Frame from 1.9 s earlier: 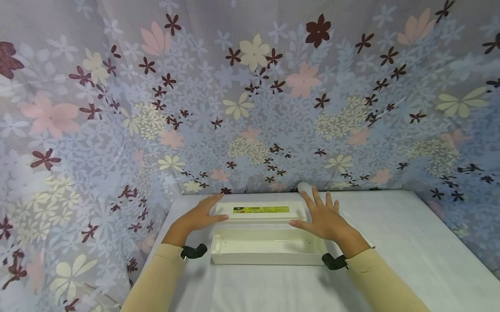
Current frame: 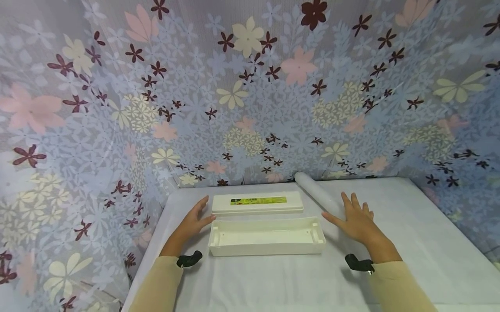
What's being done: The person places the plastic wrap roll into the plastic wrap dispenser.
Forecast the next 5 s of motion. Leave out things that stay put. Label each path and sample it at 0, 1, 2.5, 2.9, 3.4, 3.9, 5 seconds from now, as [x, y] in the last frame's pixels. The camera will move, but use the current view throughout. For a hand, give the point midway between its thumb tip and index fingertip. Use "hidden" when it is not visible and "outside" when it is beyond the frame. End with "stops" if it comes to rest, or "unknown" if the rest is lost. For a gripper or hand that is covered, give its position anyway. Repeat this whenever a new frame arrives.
plastic wrap roll: [326, 200] [326, 200] [327, 202] [329, 203] [327, 201] [327, 197] [323, 186]
left hand: [219, 204] [226, 230] stops
right hand: [338, 202] [355, 214] [353, 217] [355, 216] [354, 213] [357, 210] [361, 200]

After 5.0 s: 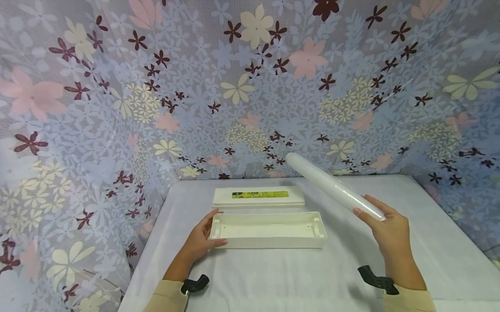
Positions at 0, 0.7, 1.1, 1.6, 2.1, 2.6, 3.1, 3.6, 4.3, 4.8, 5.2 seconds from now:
plastic wrap roll: [334, 186] [329, 185] [327, 185] [322, 188] [316, 190] [310, 193] [297, 202] [286, 212] [280, 217] [277, 218] [272, 222]
right hand: [365, 199] [362, 197] [360, 197] [356, 198] [352, 200] [348, 202] [335, 206] [323, 213] [319, 214] [314, 215] [310, 217]

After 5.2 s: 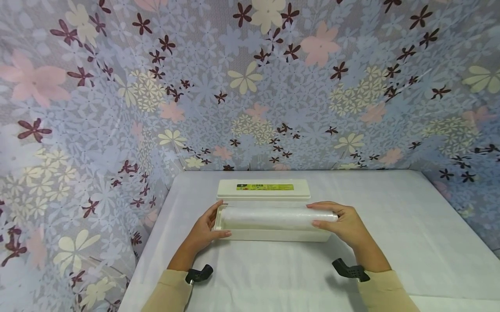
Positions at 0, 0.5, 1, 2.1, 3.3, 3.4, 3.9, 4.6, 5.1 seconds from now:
right hand: [316, 212] [313, 213] [310, 214] [308, 219] [307, 220] [307, 220] [307, 220] [317, 212] [322, 214]

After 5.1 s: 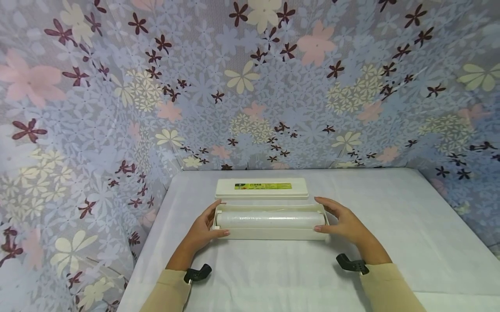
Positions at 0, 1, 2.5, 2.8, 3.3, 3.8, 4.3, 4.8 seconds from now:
left hand: [232, 214] [230, 212] [228, 180] [233, 184] [235, 189] stops

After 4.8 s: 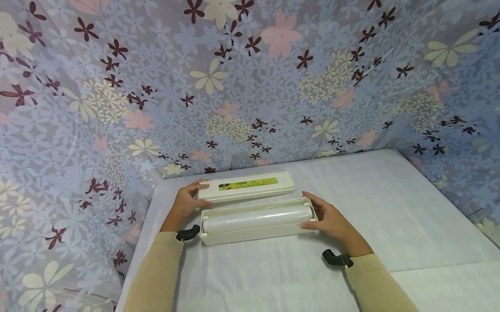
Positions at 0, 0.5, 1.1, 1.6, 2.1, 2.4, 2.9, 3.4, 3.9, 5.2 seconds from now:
left hand: [217, 193] [215, 192] [214, 194] [213, 193] [212, 191] [213, 192] [214, 192] [214, 197] [213, 197] [211, 202]

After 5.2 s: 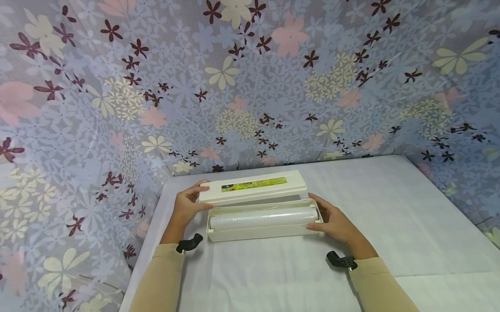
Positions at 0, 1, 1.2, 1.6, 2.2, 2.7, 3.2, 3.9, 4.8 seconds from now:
white dispenser lid with green label: [253, 185] [255, 192] [256, 192] [257, 195] [259, 198] [261, 199] [261, 202] [262, 205] [264, 210]
left hand: [218, 195] [217, 202] [218, 204] [219, 206] [221, 208] [221, 209] [221, 211] [221, 215] [225, 221]
right hand: [313, 208] [313, 208] [313, 208] [313, 207] [313, 206] [317, 202] [312, 198] [309, 201] [311, 207]

